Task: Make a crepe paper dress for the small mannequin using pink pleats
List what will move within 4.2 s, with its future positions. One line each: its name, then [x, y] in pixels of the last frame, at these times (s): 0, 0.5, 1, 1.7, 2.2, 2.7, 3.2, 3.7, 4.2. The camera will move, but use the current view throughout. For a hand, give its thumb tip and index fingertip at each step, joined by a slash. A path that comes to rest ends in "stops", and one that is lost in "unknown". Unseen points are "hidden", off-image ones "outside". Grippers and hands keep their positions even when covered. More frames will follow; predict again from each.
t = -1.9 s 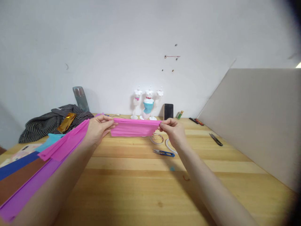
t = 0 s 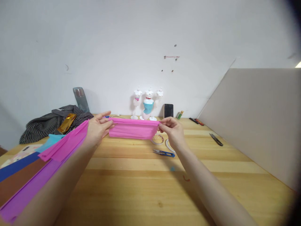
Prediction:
left hand: [116, 121]/[111, 113] [117, 121]/[114, 118] [116, 121]/[114, 119] [117, 122]/[113, 121] [115, 121]/[112, 120] [116, 121]/[113, 119] stops

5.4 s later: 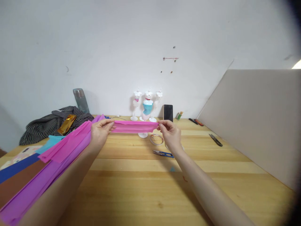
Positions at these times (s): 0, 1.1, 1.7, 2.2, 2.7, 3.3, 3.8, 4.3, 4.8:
right hand: [159, 124]/[158, 123] [158, 125]/[161, 125] [158, 124]/[157, 123] [156, 125]/[158, 127] [157, 126]/[160, 129] [157, 126]/[162, 128] [157, 126]/[158, 125] [157, 125]/[155, 124] [156, 125]/[158, 126]

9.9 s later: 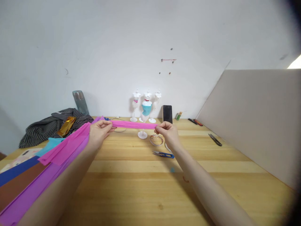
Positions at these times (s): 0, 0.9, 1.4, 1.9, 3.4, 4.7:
right hand: [155, 127]/[159, 129] [155, 126]/[153, 124] [156, 126]/[155, 125] [155, 126]/[156, 127] [155, 126]/[158, 126] [154, 126]/[156, 128]

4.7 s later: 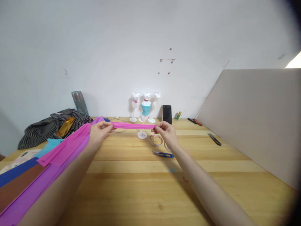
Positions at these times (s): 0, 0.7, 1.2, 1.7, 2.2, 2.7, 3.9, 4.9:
pink pleated crepe paper sheet: [134, 126] [134, 126] [134, 126] [134, 126] [134, 128] [135, 127] [134, 137] [118, 145]
left hand: [115, 125]/[112, 125] [115, 125]/[113, 123] [113, 125]/[113, 123] [112, 127]/[113, 126] [115, 127]/[113, 126] [116, 126]/[112, 127] [115, 143]/[119, 140] [137, 145]/[137, 145]
right hand: [154, 126]/[156, 128] [155, 126]/[157, 127] [155, 126]/[153, 124] [155, 126]/[154, 127] [155, 128]/[155, 130] [155, 126]/[156, 128] [151, 131]/[152, 131] [144, 139]/[144, 141]

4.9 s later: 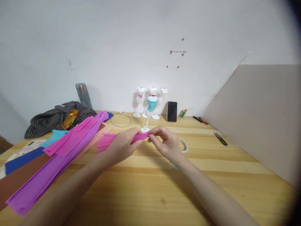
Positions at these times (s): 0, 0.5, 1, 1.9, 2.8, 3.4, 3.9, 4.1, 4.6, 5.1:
pink pleated crepe paper sheet: [122, 139] [138, 138] [126, 154] [138, 147] [154, 131] [146, 152] [140, 152] [131, 139] [126, 133] [126, 133]
left hand: [142, 140]/[142, 140] [137, 141]/[136, 147] [146, 138]/[143, 142] [147, 146]/[142, 150] [140, 147]/[138, 150] [148, 147]/[148, 134] [152, 140]/[151, 142] [135, 121]/[136, 123] [122, 116]/[126, 119] [115, 117]/[119, 118]
right hand: [150, 135]/[150, 136] [149, 135]/[150, 134] [144, 139]/[140, 138] [150, 130]/[152, 135] [167, 118]/[169, 122] [153, 128]/[157, 134] [148, 131]/[147, 132] [154, 128]/[146, 129] [140, 139]/[144, 141] [145, 136]/[143, 134]

